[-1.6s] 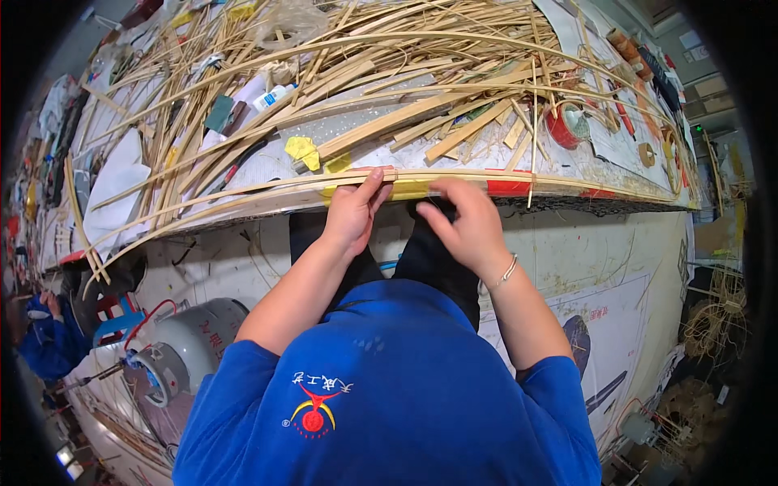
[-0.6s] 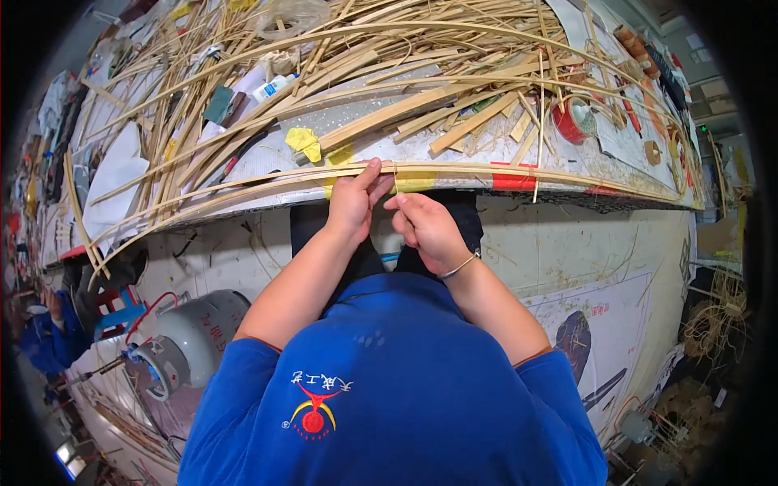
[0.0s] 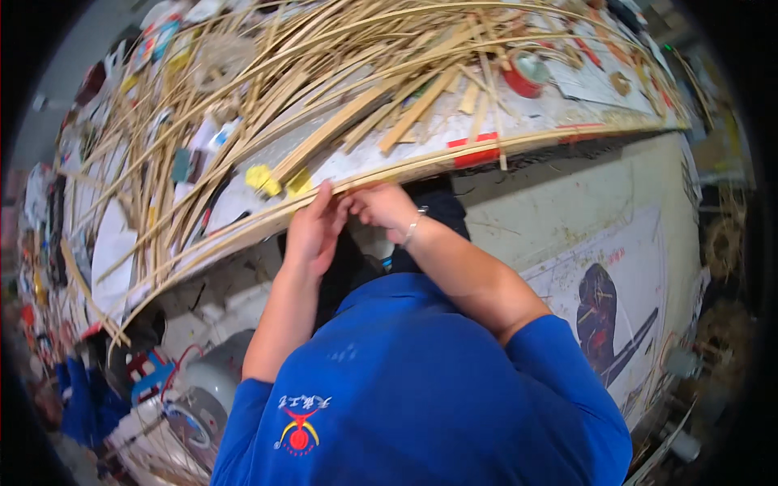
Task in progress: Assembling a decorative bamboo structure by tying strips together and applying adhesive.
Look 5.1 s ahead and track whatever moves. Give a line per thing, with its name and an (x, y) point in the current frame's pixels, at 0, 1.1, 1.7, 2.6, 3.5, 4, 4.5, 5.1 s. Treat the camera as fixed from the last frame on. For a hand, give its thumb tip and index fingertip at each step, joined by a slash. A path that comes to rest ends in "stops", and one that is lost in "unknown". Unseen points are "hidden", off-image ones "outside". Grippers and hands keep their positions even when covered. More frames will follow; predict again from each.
long curved bamboo strip bundle: (340, 187) (334, 187) (342, 190) (350, 188) (341, 185) (344, 183) (340, 177) (345, 162)
thin tying string: (345, 191) (341, 180) (350, 176) (354, 193) (351, 185) (355, 176) hidden hidden
left hand: (324, 185)/(336, 184) (330, 187)/(339, 180) (334, 191)/(343, 184) (334, 189)/(339, 187) (327, 189)/(332, 184) (330, 185)/(336, 181) (348, 169)/(352, 164) (351, 151)/(353, 154)
right hand: (352, 193)/(344, 199) (340, 167)/(341, 156) (343, 147)/(348, 142) (359, 203)/(351, 208) (355, 189)/(353, 186) (359, 167)/(367, 161) (357, 155)/(359, 153) (353, 160)/(361, 161)

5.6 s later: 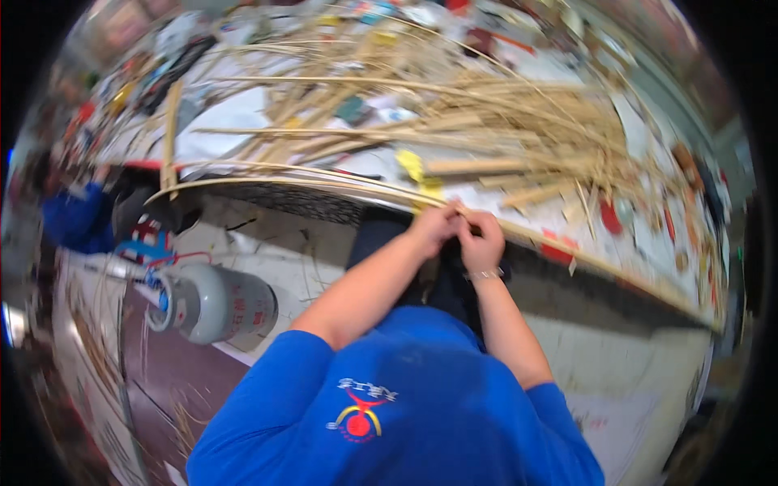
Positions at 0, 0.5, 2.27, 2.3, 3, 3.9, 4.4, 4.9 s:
long curved bamboo strip bundle: (455, 208) (463, 214) (450, 222) (453, 224) (465, 226) (461, 227) (467, 220) (460, 228)
left hand: (457, 199)/(463, 211) (459, 202)/(466, 208) (458, 232)/(459, 227) (452, 228)/(452, 225) (465, 221)/(464, 220) (464, 214)/(461, 213) (466, 215)/(466, 210) (461, 233)/(458, 226)
right hand: (464, 221)/(468, 221) (466, 231)/(471, 233) (463, 230)/(452, 223) (457, 231)/(447, 223) (466, 232)/(462, 228) (460, 243)/(465, 240) (469, 219)/(469, 217) (469, 212)/(471, 214)

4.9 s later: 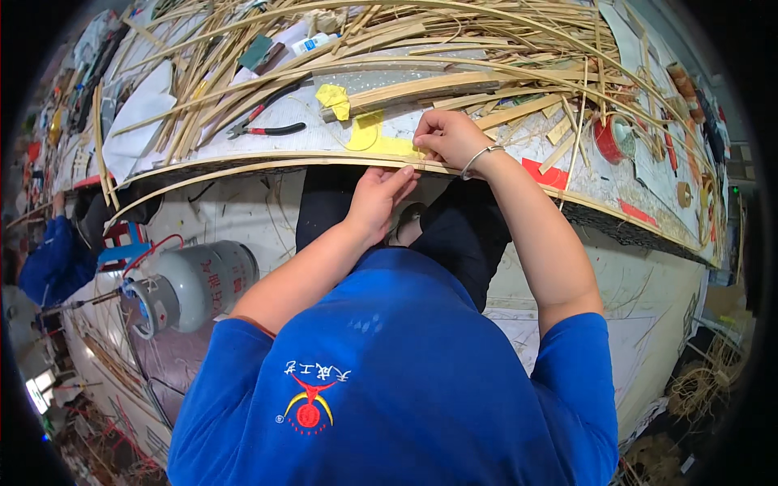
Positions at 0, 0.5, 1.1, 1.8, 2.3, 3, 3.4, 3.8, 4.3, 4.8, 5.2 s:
left hand: (409, 170)/(405, 160) (420, 180)/(422, 175) (417, 191)/(418, 183) (415, 159)/(416, 153) (414, 159)/(417, 153) (414, 155)/(413, 147) (414, 152)/(411, 146) (411, 151)/(413, 144) (414, 161)/(416, 148) (413, 160)/(418, 146) (404, 170)/(417, 161)
right hand: (417, 141)/(420, 143) (415, 150)/(419, 151) (427, 160)/(428, 159) (429, 145)/(428, 140) (431, 158)/(434, 153) (428, 153)/(431, 147) (429, 160)/(434, 158) (424, 157)/(430, 157) (425, 167)/(433, 165) (421, 176)/(429, 177) (418, 182)/(428, 186)

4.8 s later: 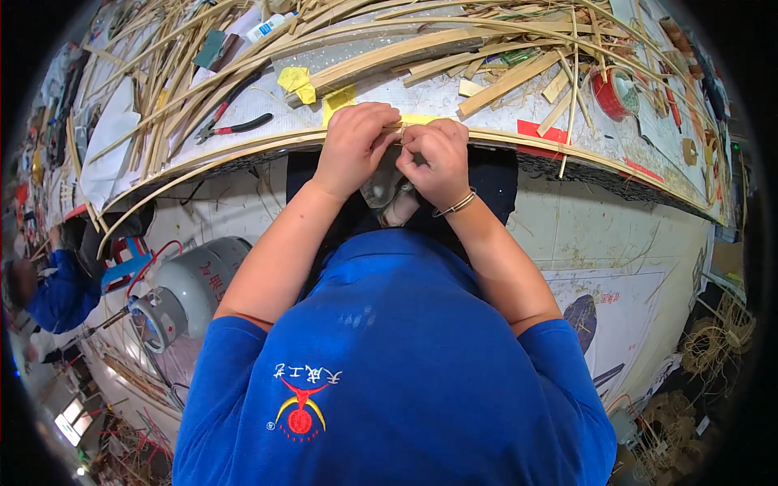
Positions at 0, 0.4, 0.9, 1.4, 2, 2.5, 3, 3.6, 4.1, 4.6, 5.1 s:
small white glue bottle: (624, 89) (624, 89) (624, 89) (623, 91) (508, 142) (450, 148) (450, 142) (458, 140) (642, 103) (629, 91) (622, 91)
left hand: (395, 135)/(397, 119) (386, 147)/(399, 136) (383, 152)/(397, 145) (389, 153)/(403, 145) (391, 157)/(400, 148) (390, 158)/(401, 151) (390, 159)/(403, 150) (390, 161)/(403, 152) (351, 167)/(343, 156) unknown
right hand: (406, 151)/(414, 152) (403, 158)/(414, 162) (534, 141)/(546, 138) (616, 85)/(626, 93) (507, 143)/(507, 115) (440, 154)/(447, 133) (439, 143)/(443, 125) (445, 141)/(450, 124) (643, 102)/(651, 102) (628, 93)/(642, 93) (628, 117)/(654, 117)

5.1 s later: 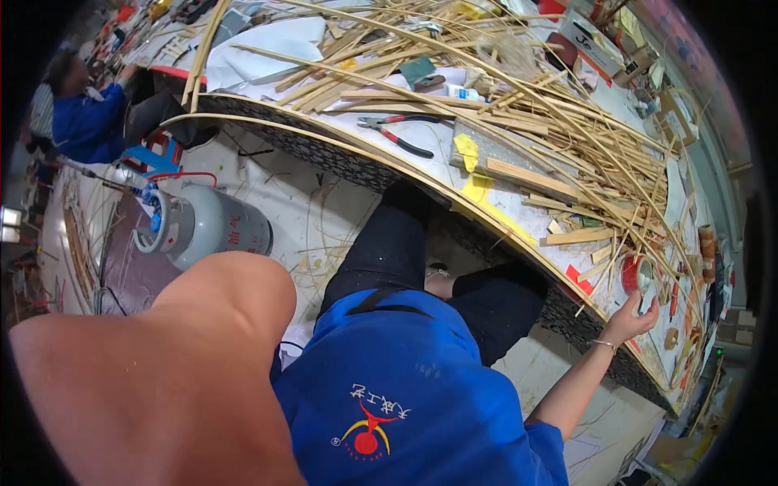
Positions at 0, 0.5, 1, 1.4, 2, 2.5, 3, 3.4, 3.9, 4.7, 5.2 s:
long curved bamboo strip bundle: (486, 221) (486, 221) (486, 221) (475, 217) (489, 217) (493, 219) (516, 218) (533, 227) (525, 222) (473, 182) (461, 179)
right hand: (639, 291)/(656, 296) (589, 270)/(609, 263) (559, 289)/(551, 285) (566, 283)/(563, 277) (590, 294)/(587, 293) (599, 292)/(602, 292) (611, 292)/(614, 292) (617, 297)/(619, 299) (604, 287)/(606, 289) (575, 273)/(589, 267) (470, 191)/(477, 176)

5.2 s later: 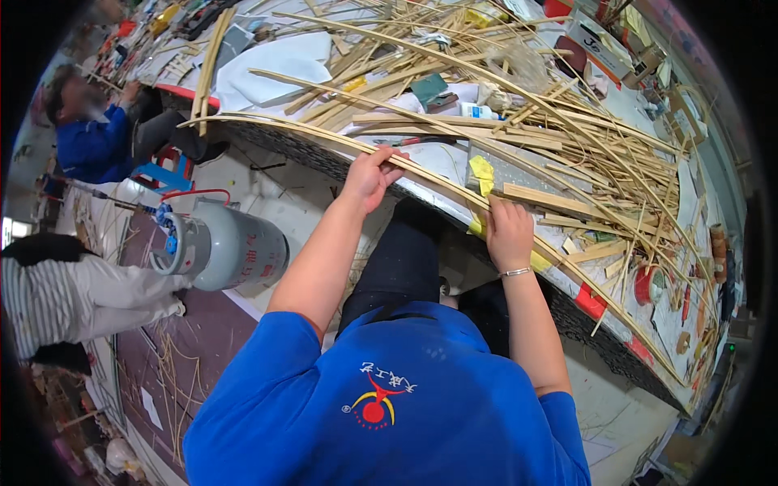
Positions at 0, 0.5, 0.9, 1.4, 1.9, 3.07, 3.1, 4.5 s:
long curved bamboo strip bundle: (477, 200) (478, 211) (520, 238) (507, 229) (500, 221) (473, 199) (472, 202) (530, 239)
small metal clip: hidden hidden hidden hidden (644, 263) (343, 141) (343, 142) (371, 137)
left hand: (388, 150)/(391, 150) (378, 151)/(390, 155) (377, 149)/(383, 151) (378, 149)/(392, 156) (387, 149)/(400, 157) (393, 148)/(403, 142) (397, 150)/(403, 141) (441, 183)/(433, 202)
right hand: (486, 214)/(493, 199) (487, 222)/(497, 205) (602, 269)/(609, 265) (629, 264)/(632, 267) (635, 274)/(652, 254) (353, 151)/(358, 130) (353, 152)/(356, 129) (547, 297)/(552, 295)

